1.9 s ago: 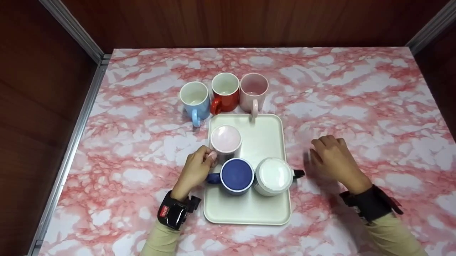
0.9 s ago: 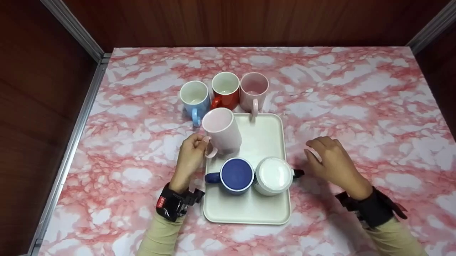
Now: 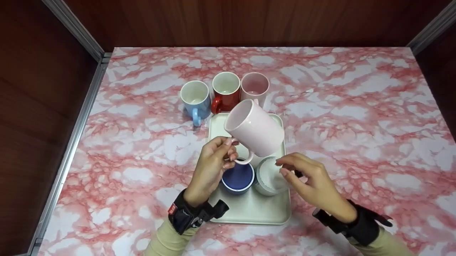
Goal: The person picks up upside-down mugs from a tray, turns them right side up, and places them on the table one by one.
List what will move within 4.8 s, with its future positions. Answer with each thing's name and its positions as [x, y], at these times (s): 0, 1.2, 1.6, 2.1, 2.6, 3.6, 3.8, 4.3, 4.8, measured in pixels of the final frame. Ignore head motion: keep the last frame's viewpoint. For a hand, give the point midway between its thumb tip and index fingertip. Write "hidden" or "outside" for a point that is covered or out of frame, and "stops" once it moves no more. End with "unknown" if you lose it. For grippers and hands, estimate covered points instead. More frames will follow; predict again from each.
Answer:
light pink mug: [254, 129] [280, 136] [285, 136] [283, 137] [292, 131] [318, 100] [315, 99] [305, 99] [295, 97]
left hand: [238, 140] [264, 152] [270, 157] [274, 162] [266, 153] [204, 142] [198, 142] [193, 146] [194, 147]
right hand: [282, 165] [277, 166] [285, 166] [292, 166] [304, 161] [325, 124] [321, 120] [310, 115] [302, 111]

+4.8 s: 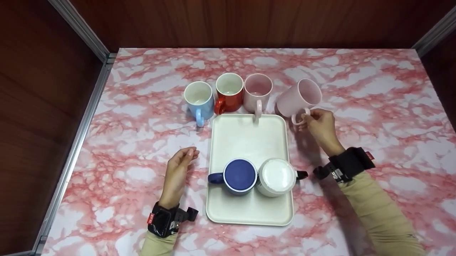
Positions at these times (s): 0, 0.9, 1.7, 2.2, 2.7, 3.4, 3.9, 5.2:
light pink mug: [299, 99] [292, 97] [288, 96] stops
white ribbed mug with black handle: [276, 177] [276, 177] [276, 177] [276, 177] [276, 177] [276, 177] [276, 178] [284, 159]
left hand: [197, 147] [201, 153] [203, 152] [203, 148] [206, 146] [209, 148] [211, 150] [237, 155]
right hand: [305, 113] [296, 111] [293, 112] [307, 115] [304, 151] [301, 177] [300, 176] [308, 168]

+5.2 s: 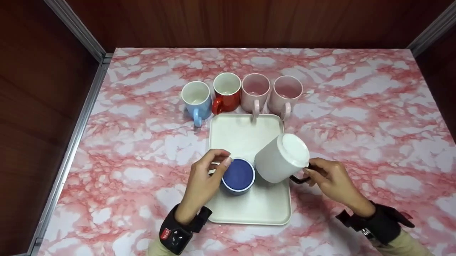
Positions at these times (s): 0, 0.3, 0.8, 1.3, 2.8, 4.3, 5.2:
white ribbed mug with black handle: [282, 158] [287, 146] [287, 139] [290, 138] [297, 137] [312, 115] [313, 106]
left hand: [235, 155] [255, 168] [287, 181] [285, 171] [299, 160] [315, 131] [317, 119]
right hand: [306, 167] [306, 162] [304, 161] [304, 162] [307, 157] [329, 141] [330, 141]

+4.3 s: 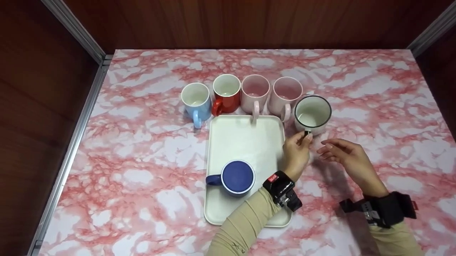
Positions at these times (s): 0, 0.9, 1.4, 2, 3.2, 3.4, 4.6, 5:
white ribbed mug with black handle: [312, 116] [313, 107] [315, 101] stops
left hand: [315, 132] [317, 120] [320, 116] [322, 117] [333, 138] [328, 141] [233, 159] [220, 175]

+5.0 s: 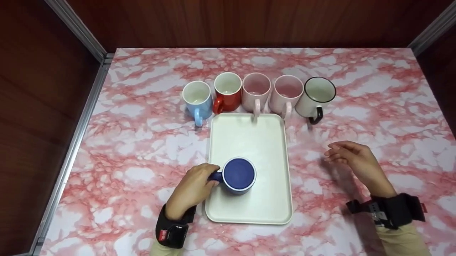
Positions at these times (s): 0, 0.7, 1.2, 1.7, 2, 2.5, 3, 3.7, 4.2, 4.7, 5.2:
dark blue mug: [239, 176] [239, 176] [241, 173] [241, 163] [246, 160] [258, 150] [266, 152] [271, 154] [275, 154] [304, 149] [336, 137]
left hand: [221, 173] [223, 176] [225, 179] [227, 174] [233, 171] [247, 166] [256, 167] [265, 173] [265, 178] [259, 166] [249, 163]
right hand: [334, 145] [333, 145] [328, 148] [314, 157] [302, 165] [272, 184] [264, 179] [275, 179] [285, 177] [312, 171] [343, 156]

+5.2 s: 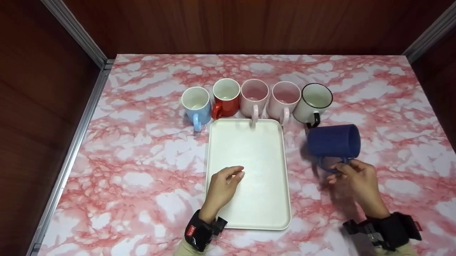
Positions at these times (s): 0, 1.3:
dark blue mug: [333, 142] [346, 111]
left hand: [247, 168] [221, 169]
right hand: [340, 162] [345, 124]

